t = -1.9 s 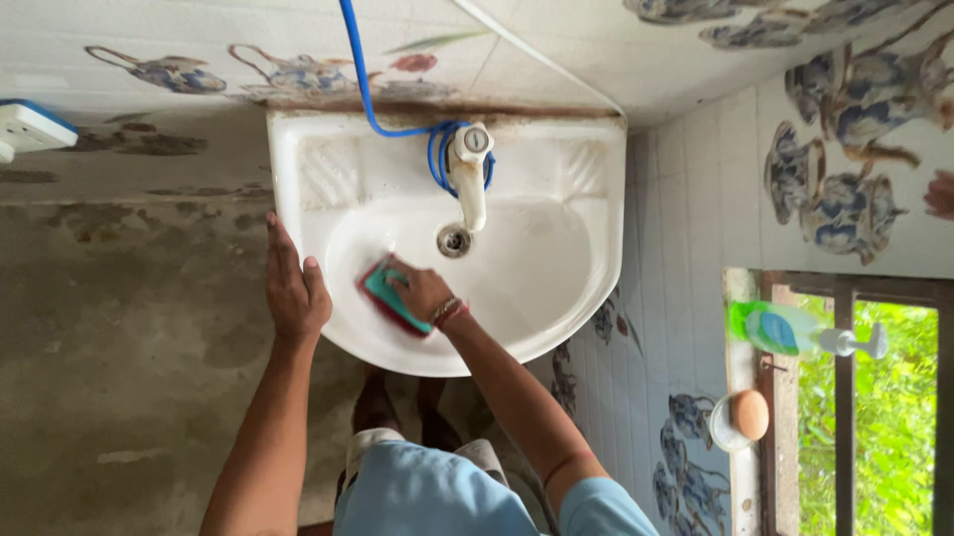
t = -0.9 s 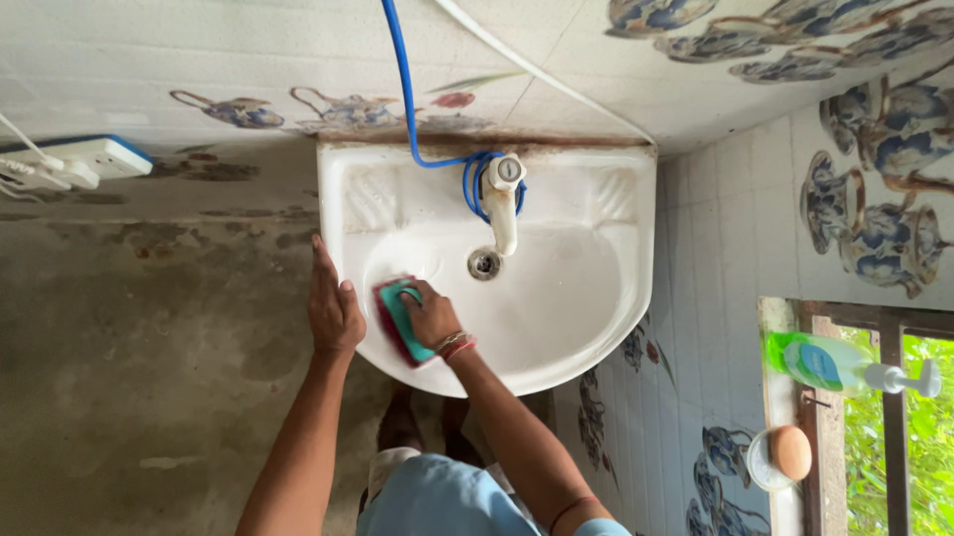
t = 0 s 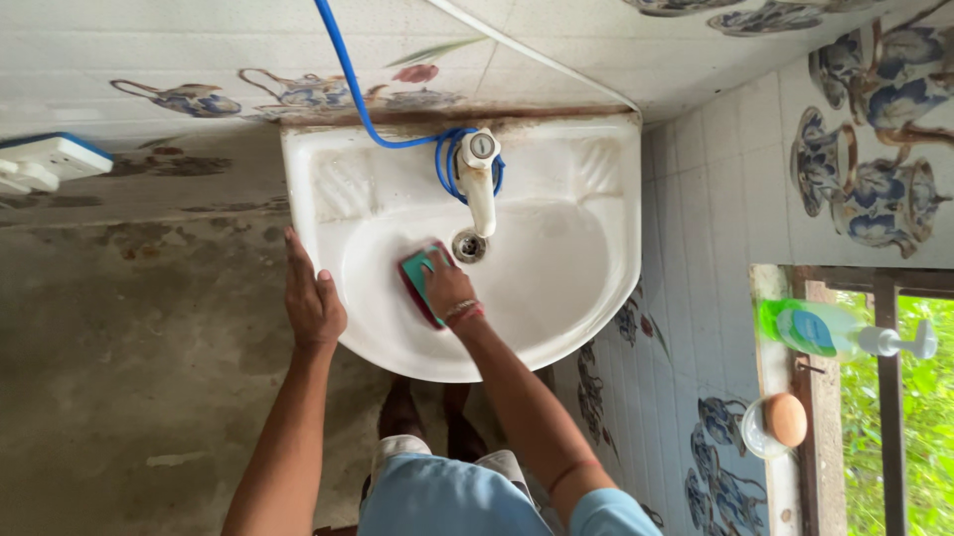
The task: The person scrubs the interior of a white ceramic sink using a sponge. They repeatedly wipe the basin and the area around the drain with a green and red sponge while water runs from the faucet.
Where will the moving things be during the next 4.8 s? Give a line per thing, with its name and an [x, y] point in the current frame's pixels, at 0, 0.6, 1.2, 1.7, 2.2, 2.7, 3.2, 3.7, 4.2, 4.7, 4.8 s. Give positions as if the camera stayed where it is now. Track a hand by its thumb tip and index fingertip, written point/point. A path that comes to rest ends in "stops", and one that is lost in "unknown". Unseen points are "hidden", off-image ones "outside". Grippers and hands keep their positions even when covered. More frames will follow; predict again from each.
green and red scrub sponge: [431, 284] [463, 302] [487, 283] [460, 260] [453, 322] [540, 316] [419, 316] [584, 253] [383, 312] [583, 249] [574, 240]
right hand: [424, 267]/[427, 253] [451, 291]/[452, 278] [471, 277]/[470, 259] [444, 255]/[442, 246] [439, 308]/[436, 296] [517, 309]/[525, 297] [403, 302]/[416, 304] [545, 274]/[559, 273] [376, 285]/[384, 305] [535, 254]/[557, 253] [528, 243]/[553, 235]

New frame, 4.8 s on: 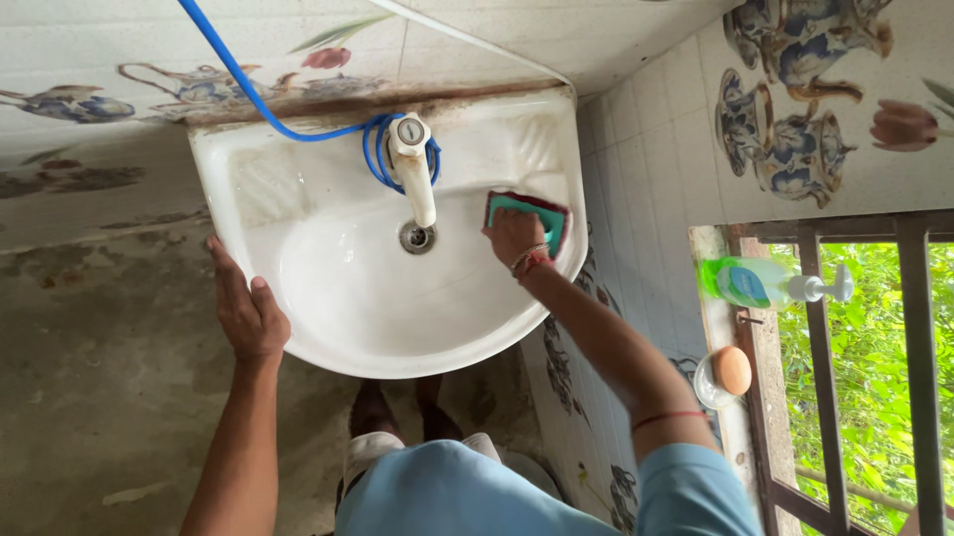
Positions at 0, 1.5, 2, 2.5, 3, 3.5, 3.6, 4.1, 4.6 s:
green and red scrub sponge: [528, 223] [498, 225] [453, 209] [465, 200] [372, 219] [465, 205] [437, 209] [342, 304] [495, 267]
right hand: [482, 231]/[506, 221] [465, 221]/[482, 219] [436, 231]/[415, 212] [435, 227]/[437, 206] [360, 247]/[363, 234] [434, 229]/[433, 211] [408, 233]/[407, 218] [337, 316]/[349, 313] [464, 284]/[474, 269]

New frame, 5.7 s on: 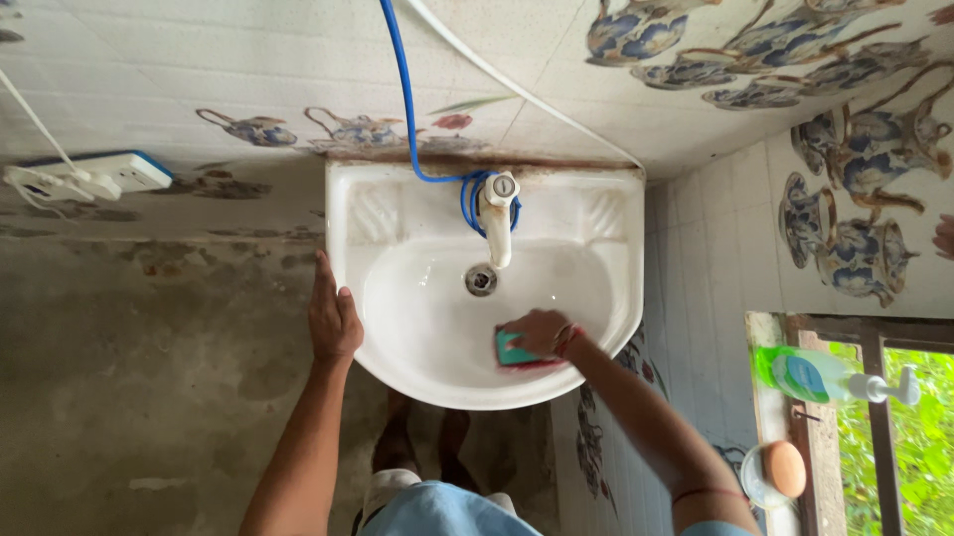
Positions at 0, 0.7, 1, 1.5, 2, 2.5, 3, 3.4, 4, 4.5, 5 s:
green and red scrub sponge: [531, 345] [413, 342] [530, 346] [510, 338] [451, 349] [538, 320] [420, 310] [512, 306] [488, 312] [483, 312] [489, 337]
right hand: [508, 348]/[500, 333] [408, 319]/[414, 315] [507, 344]/[504, 329] [484, 341]/[488, 323] [435, 339]/[434, 322] [515, 327]/[513, 306] [414, 302]/[422, 290] [498, 288]/[512, 278] [475, 291]/[486, 282] [468, 293]/[477, 288] [470, 325]/[481, 317]

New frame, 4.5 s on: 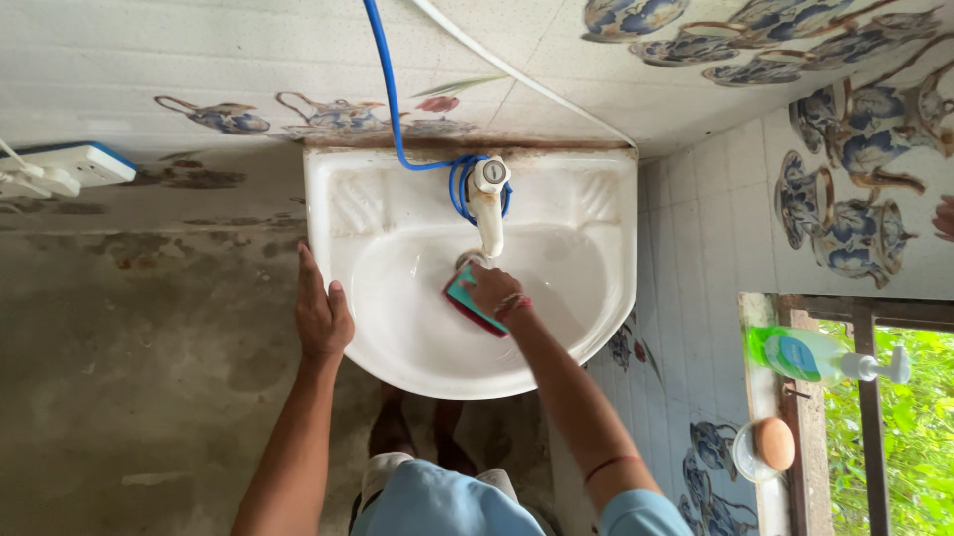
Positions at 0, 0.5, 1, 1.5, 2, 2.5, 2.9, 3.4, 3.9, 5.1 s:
green and red scrub sponge: [480, 301] [487, 326] [577, 269] [603, 205] [561, 204] [555, 204] [558, 228] [601, 229] [589, 285] [466, 342]
right hand: [464, 282]/[473, 276] [467, 315]/[478, 307] [570, 253]/[583, 251] [604, 173]/[616, 179] [556, 177]/[574, 173] [549, 175]/[570, 169] [552, 201]/[572, 194] [595, 204]/[619, 192] [562, 286]/[570, 282] [448, 333]/[446, 316]

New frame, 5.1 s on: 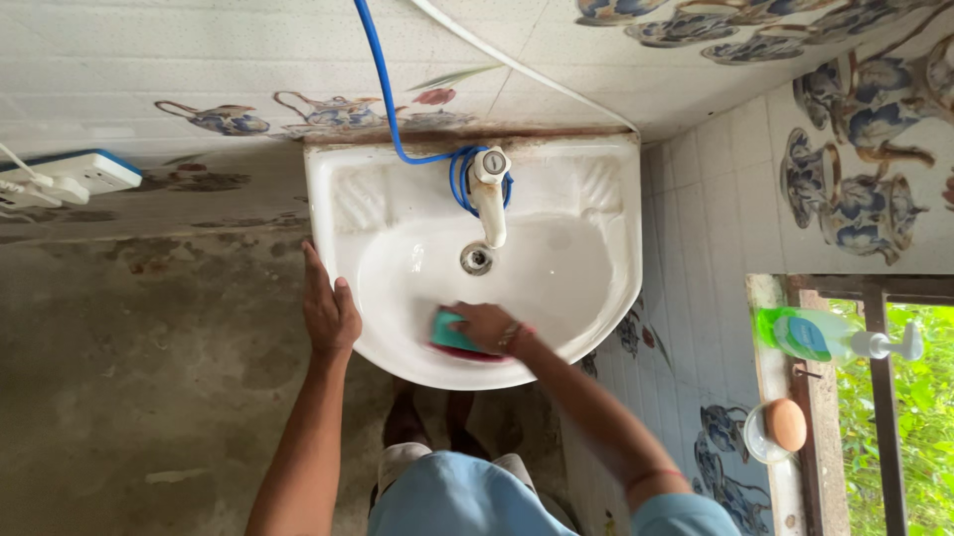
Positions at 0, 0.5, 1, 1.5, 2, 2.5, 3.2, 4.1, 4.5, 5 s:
green and red scrub sponge: [470, 333] [389, 303] [379, 289] [514, 319] [439, 303] [485, 274] [492, 263] [533, 267] [495, 245] [447, 259]
right hand: [451, 325]/[449, 308] [396, 286]/[401, 272] [387, 262]/[394, 251] [491, 328]/[492, 300] [430, 295]/[435, 276] [466, 265]/[477, 245] [488, 243]/[500, 238] [555, 257]/[556, 256] [514, 240]/[517, 241] [459, 239]/[466, 239]

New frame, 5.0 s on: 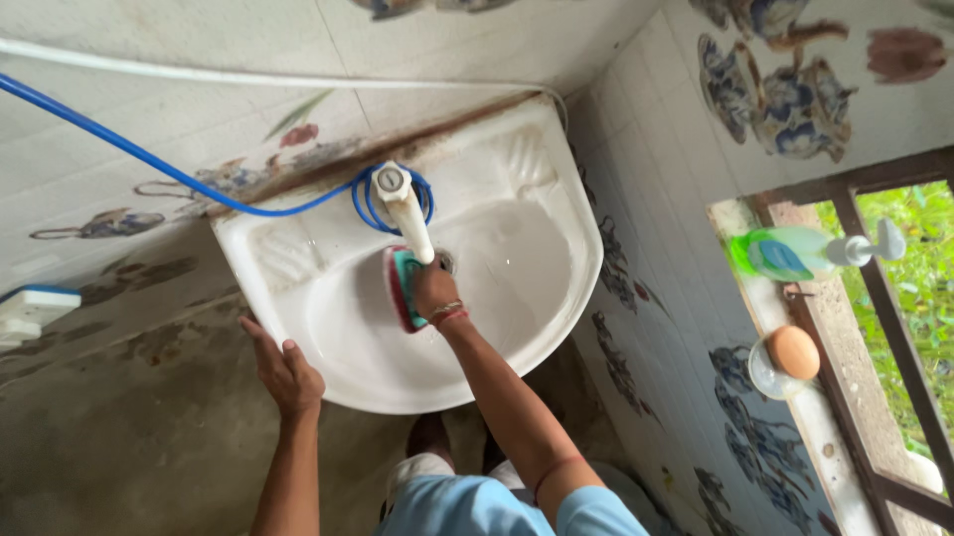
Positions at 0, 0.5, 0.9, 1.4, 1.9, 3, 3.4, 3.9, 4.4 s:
green and red scrub sponge: [410, 287] [482, 260] [476, 256] [462, 262] [480, 254] [486, 255] [479, 252] [468, 260] [484, 249]
right hand: [416, 264]/[424, 261] [461, 254]/[474, 236] [464, 242]/[479, 239] [446, 274]/[442, 256] [465, 246]/[481, 237] [466, 261]/[469, 237] [464, 236]/[477, 233] [448, 265]/[453, 243] [467, 257]/[468, 241]

